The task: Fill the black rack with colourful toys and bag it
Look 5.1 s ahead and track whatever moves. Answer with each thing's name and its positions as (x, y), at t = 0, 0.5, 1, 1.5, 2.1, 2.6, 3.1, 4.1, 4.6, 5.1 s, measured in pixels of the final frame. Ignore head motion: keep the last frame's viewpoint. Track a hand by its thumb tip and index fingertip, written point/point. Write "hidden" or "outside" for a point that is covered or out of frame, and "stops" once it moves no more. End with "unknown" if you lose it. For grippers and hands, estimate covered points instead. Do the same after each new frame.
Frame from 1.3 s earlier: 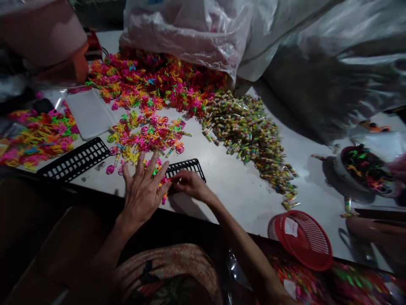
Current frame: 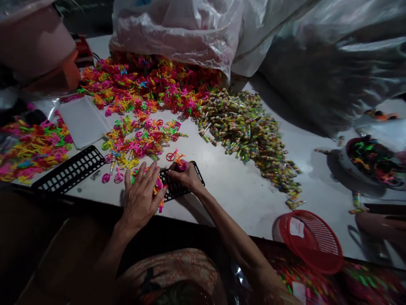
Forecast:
black slotted rack: (174, 182) (172, 180) (171, 183) (171, 183) (174, 179) (166, 186) (170, 187) stops
yellow and pink toy bicycle: hidden hidden (163, 132) (180, 165) (177, 187) hidden hidden hidden hidden hidden
pink and orange toy bicycle: hidden hidden hidden hidden (162, 143) (162, 143) (175, 161) hidden hidden hidden
green and red toy bicycle: hidden hidden hidden (180, 136) (180, 136) (180, 136) (180, 136) (179, 136) (185, 166) (173, 195)
left hand: (163, 187)/(161, 166) (164, 187)/(166, 167) (165, 186)/(166, 168) (164, 186)/(165, 168) (161, 185)/(166, 168) (169, 188)/(166, 168) (165, 194)/(165, 172) stops
right hand: (167, 171)/(171, 170) (165, 175)/(163, 177) (168, 131)/(167, 133) (175, 174)/(180, 170) (168, 194)/(170, 196) (171, 173)/(168, 172) (176, 171)/(174, 170) (186, 138)/(185, 137) (183, 176)/(184, 175) (173, 200)/(172, 202)

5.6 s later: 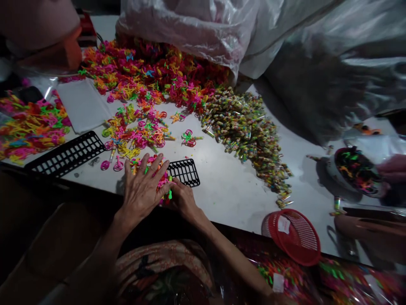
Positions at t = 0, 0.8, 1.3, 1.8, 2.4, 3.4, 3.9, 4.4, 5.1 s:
green and pink toy bicycle: (188, 138) (186, 156) (176, 164) hidden hidden hidden hidden hidden hidden
orange and yellow toy bicycle: hidden hidden hidden hidden (179, 160) (169, 189) hidden hidden hidden
pink toy bicycle: hidden hidden hidden hidden (157, 140) (157, 140) (175, 145) (176, 160) hidden
right hand: (169, 194)/(166, 191) (180, 164)/(185, 163) (168, 169)/(168, 169) (171, 164)/(166, 163) (182, 168)/(183, 168) (172, 183)/(171, 185) (181, 148)/(180, 147) (169, 167)/(172, 168) (156, 137)/(156, 137)

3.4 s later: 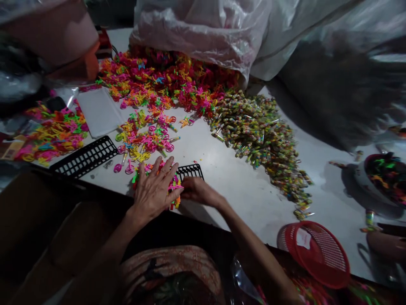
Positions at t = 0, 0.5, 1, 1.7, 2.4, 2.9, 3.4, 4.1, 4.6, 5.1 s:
pink toy bicycle: (166, 146) (183, 149) (184, 165) hidden hidden hidden hidden hidden hidden hidden
red and pink toy bicycle: hidden hidden hidden hidden (192, 173) (186, 192) hidden hidden hidden hidden
green toy bicycle with pink wheels: hidden hidden hidden hidden (204, 163) (204, 163) (200, 160) (183, 163) hidden hidden
pink toy bicycle with a red wheel: hidden hidden hidden hidden (176, 149) (176, 149) (176, 149) (176, 149) (174, 148) (194, 169)
right hand: (181, 187)/(180, 189) (190, 152)/(189, 151) (177, 171)/(180, 172) (165, 141)/(165, 141) (191, 179)/(191, 180) (180, 194)/(179, 198) (203, 161)/(197, 162) (178, 168)/(178, 171) (173, 155)/(174, 157) (191, 178)/(192, 175)

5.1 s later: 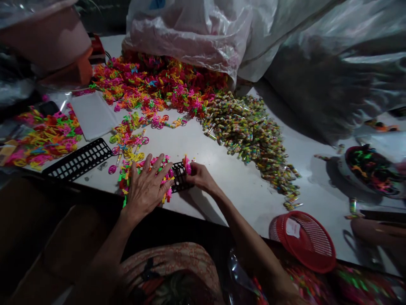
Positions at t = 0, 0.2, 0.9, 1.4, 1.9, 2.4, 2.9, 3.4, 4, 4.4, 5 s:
pink toy bicycle with a red wheel: (187, 166) (188, 178) (183, 181) (173, 184) (171, 185) (183, 183) (187, 180) (195, 162) (190, 159) stops
right hand: (185, 176)/(186, 173) (179, 188)/(181, 187) (174, 186)/(179, 190) (174, 189)/(179, 192) (172, 189)/(171, 190) (175, 185)/(176, 190) (180, 186)/(181, 191) (191, 176)/(194, 170) (172, 188)/(170, 189) (170, 187)/(166, 184) (173, 189)/(170, 189)

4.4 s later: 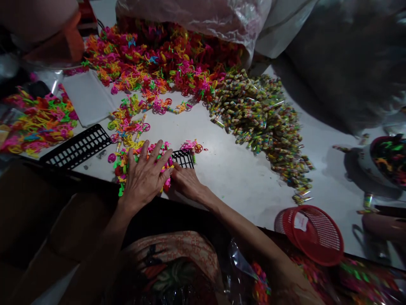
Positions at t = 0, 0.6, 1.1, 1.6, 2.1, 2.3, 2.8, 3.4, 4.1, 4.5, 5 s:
pink toy bicycle with a red wheel: (192, 147) (192, 147) (192, 147) (192, 147) (192, 147) (192, 147) (192, 147) (192, 147) (200, 150) (189, 184) (184, 184)
right hand: (173, 178)/(169, 174) (176, 181)/(173, 180) (174, 182)/(173, 186) (174, 183)/(171, 175) (180, 182)/(176, 182) (178, 180)/(174, 181) (182, 184)/(176, 181) (176, 188)/(174, 187) (196, 157)/(199, 160) (175, 183)/(182, 183) (178, 181)/(182, 187)

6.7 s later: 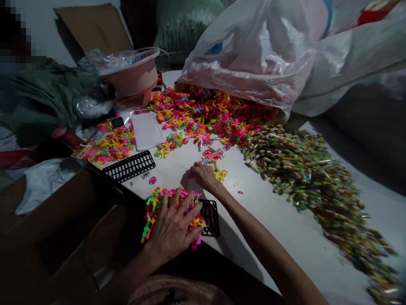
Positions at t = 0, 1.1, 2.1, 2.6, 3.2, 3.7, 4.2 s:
black slotted rack: (188, 218) (193, 202) (196, 202) (198, 201) (197, 201) stops
yellow toy bicycle: (219, 175) (211, 173) (225, 189) (232, 190) (209, 186) (202, 189) hidden
blue and pink toy bicycle: (207, 163) (222, 178) (222, 178) (222, 178) (222, 178) (222, 178) (229, 182)
left hand: (199, 224)/(201, 202) (202, 206)/(204, 187) (204, 204)/(207, 188) (204, 204)/(208, 188) stops
right hand: (189, 173)/(188, 174) (221, 184)/(213, 174) (231, 205)/(229, 205) (223, 203)/(229, 202) (202, 190)/(205, 194) (204, 186)/(200, 183) (232, 194)/(229, 191)

